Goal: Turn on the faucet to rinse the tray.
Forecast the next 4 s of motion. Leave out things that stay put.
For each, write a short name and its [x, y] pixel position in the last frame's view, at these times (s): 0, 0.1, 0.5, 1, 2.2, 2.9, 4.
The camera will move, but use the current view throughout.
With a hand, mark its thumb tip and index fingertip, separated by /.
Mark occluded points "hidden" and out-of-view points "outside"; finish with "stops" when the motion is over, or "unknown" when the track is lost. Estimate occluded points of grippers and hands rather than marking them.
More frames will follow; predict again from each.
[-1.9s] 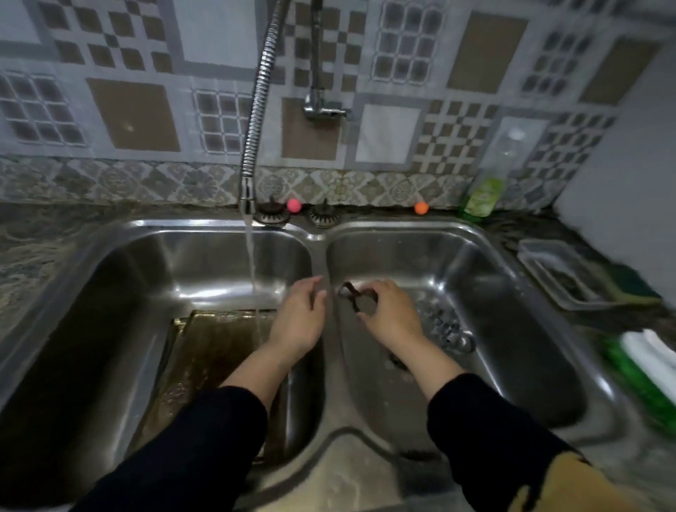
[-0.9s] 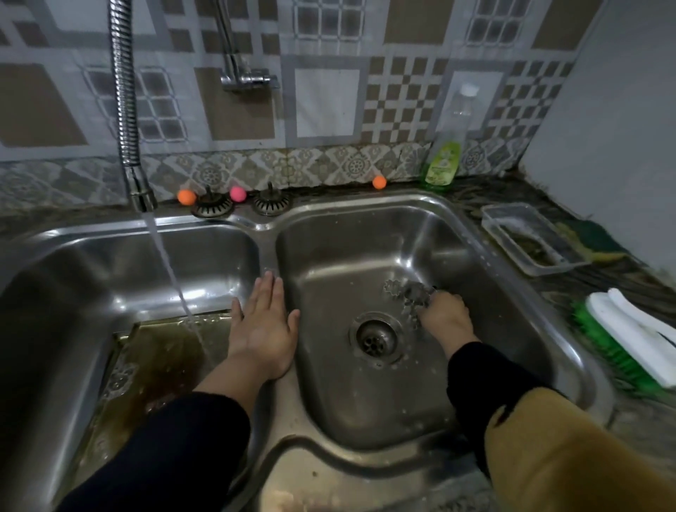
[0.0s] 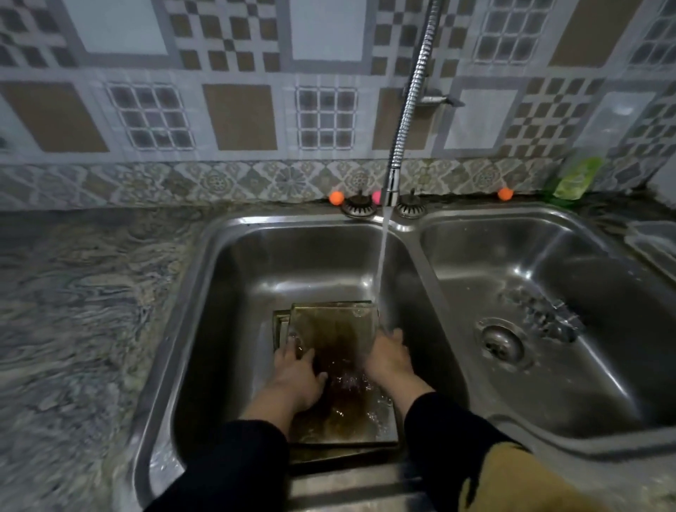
stained metal baking tray: [340, 374] [339, 372] [340, 360] [374, 310] [369, 341] [437, 223] [543, 356]
left hand: [326, 369]/[311, 341] [333, 370]/[310, 342] [357, 348]/[350, 320] [326, 282]/[313, 256] [393, 243]/[393, 208] [400, 291]/[395, 232] [488, 332]/[453, 295]
right hand: [364, 360]/[370, 334] [361, 355]/[368, 334] [364, 307]/[368, 291] [393, 259]/[406, 231] [414, 217]/[427, 188] [494, 168]/[486, 170] [517, 350]/[531, 323]

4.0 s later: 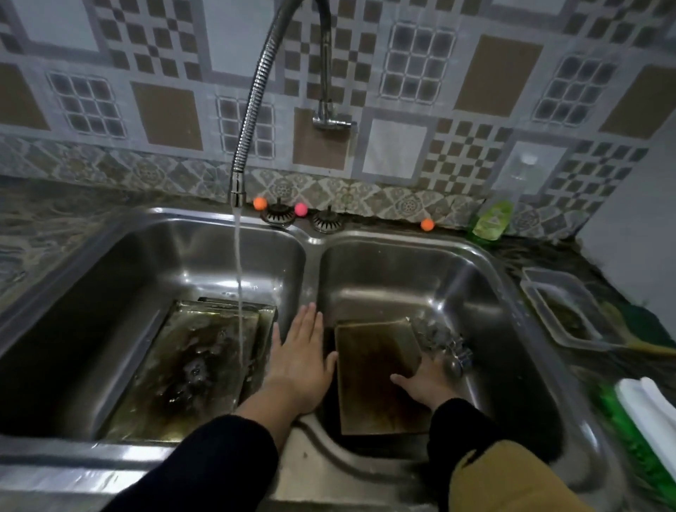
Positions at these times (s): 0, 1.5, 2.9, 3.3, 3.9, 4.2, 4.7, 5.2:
stained metal baking tray: [380, 376] [287, 332] stops
stained metal baking tray: [195, 369] [199, 368] [190, 299] [173, 288] [185, 326] [221, 293] [254, 188] [374, 279]
left hand: [337, 345]/[319, 305] [193, 361]/[190, 333] [186, 249]/[160, 223] [181, 253]/[181, 224] [239, 247]/[242, 217] [211, 264]/[206, 245] [251, 253]/[249, 203] [337, 276]/[334, 239]
right hand: [391, 374]/[420, 352] [244, 355]/[247, 342] [239, 261]/[257, 235] [193, 225]/[253, 211] [260, 235]/[254, 242] [290, 213]/[281, 216] [330, 134]/[331, 148] [396, 283]/[429, 269]

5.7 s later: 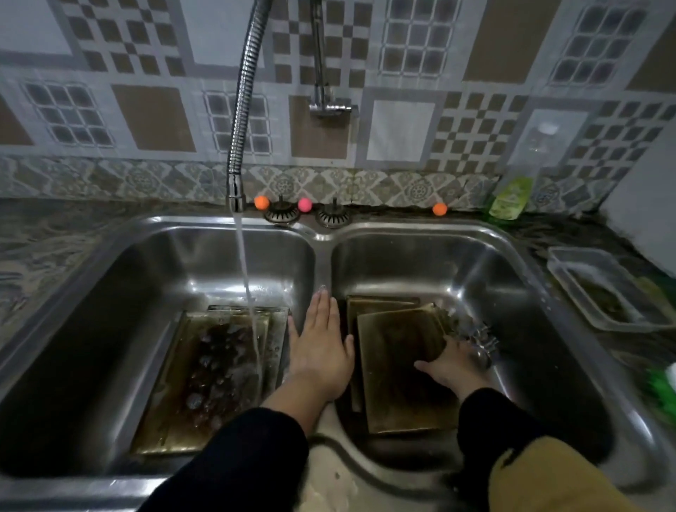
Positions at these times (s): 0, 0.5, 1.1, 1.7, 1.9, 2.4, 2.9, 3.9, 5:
stained metal baking tray: [405, 367] [391, 355] [367, 353] stops
stained metal baking tray: [209, 378] [209, 378] [209, 378] [214, 380] [219, 375] [201, 336] [193, 305] [191, 336] [368, 218]
left hand: [350, 330]/[331, 292] [347, 328]/[330, 291] [263, 349]/[259, 316] [204, 365]/[186, 336] [209, 355]/[198, 333] [237, 282]/[245, 245] [160, 258]/[144, 225] [244, 255]/[240, 218] [312, 259]/[317, 196]
right hand: [416, 361]/[449, 337] [400, 351]/[425, 333] [290, 317]/[285, 299] [245, 341]/[257, 324] [248, 321]/[258, 302] [243, 272]/[258, 242] [227, 264]/[271, 236] [249, 224]/[269, 203] [402, 184]/[424, 175]

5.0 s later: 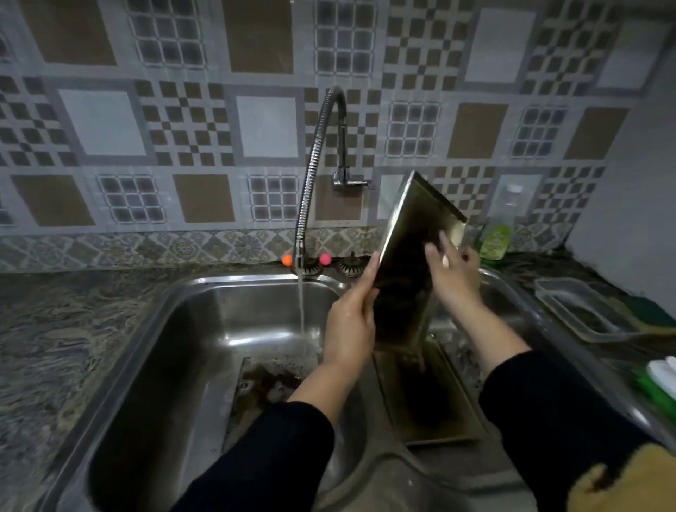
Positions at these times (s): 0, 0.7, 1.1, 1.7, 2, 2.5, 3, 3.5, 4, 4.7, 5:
stained metal baking tray: [414, 264] [447, 390] [429, 390] [422, 388] [403, 380] stops
stained metal baking tray: [269, 396] [269, 396] [269, 396] [269, 396] [269, 396] [281, 415] [277, 415] [276, 389] [284, 380] [272, 359] [295, 322]
left hand: [367, 299]/[373, 251] [399, 372]/[367, 336] [401, 375]/[368, 335] [401, 375]/[369, 338] [358, 366]/[352, 345] [257, 419]/[253, 407] [272, 423]/[263, 398] [295, 367]/[281, 352] [275, 346]/[262, 322] [239, 325]/[233, 298] [291, 343]/[287, 306]
right hand: [428, 238]/[438, 230] [458, 384]/[474, 363] [436, 390]/[459, 360] [417, 378]/[426, 352] [370, 347]/[366, 332] [299, 413]/[312, 394] [296, 407]/[305, 382] [289, 355]/[295, 331] [301, 343]/[313, 317] [280, 333]/[311, 318] [285, 278]/[325, 272]

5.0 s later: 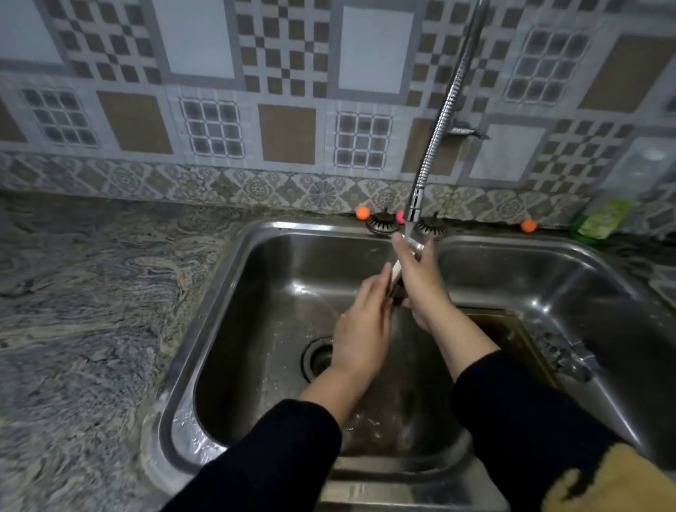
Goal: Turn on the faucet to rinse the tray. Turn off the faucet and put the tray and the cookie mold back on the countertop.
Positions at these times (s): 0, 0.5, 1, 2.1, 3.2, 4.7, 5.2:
stained metal baking tray: [399, 280] [385, 340] [421, 272] [547, 359] [512, 364] stops
chrome faucet lever handle: [481, 134] [481, 134] [481, 134] [481, 134] [481, 134] [478, 120] [477, 118]
left hand: [390, 301]/[389, 262] [388, 251]/[380, 232] [412, 317]/[398, 279] [492, 350]/[457, 310] [488, 315]/[481, 282] [441, 148]/[427, 108] [431, 239]/[417, 223]
right hand: [390, 230]/[423, 229] [422, 251]/[428, 236] [481, 227]/[472, 223] [563, 357]/[586, 336] [512, 308]/[506, 293] [482, 106]/[478, 97] [496, 231]/[494, 226]

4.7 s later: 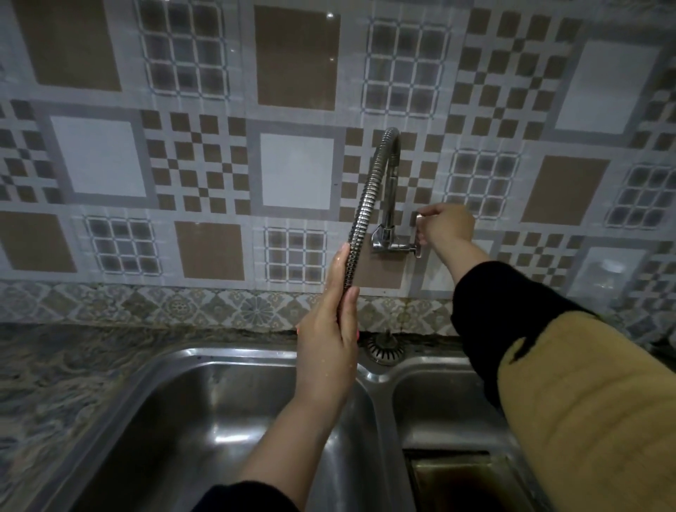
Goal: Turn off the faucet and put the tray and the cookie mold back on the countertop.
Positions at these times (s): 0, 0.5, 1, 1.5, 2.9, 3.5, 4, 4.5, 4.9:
bunch of small metal cookie cutters: outside outside outside outside outside outside outside outside [566, 477]
stained metal baking tray: [470, 486] [470, 486] [470, 486] [470, 486] [470, 486] [470, 486] outside outside [518, 447]
left hand: [356, 289]/[333, 243] [365, 395]/[348, 369] outside outside/[539, 474] outside outside outside outside/[455, 491] outside/[523, 447]
right hand: [420, 220]/[414, 213] [451, 374]/[449, 363] outside outside/[562, 499] outside outside outside outside/[530, 508] [588, 488]/[570, 433]

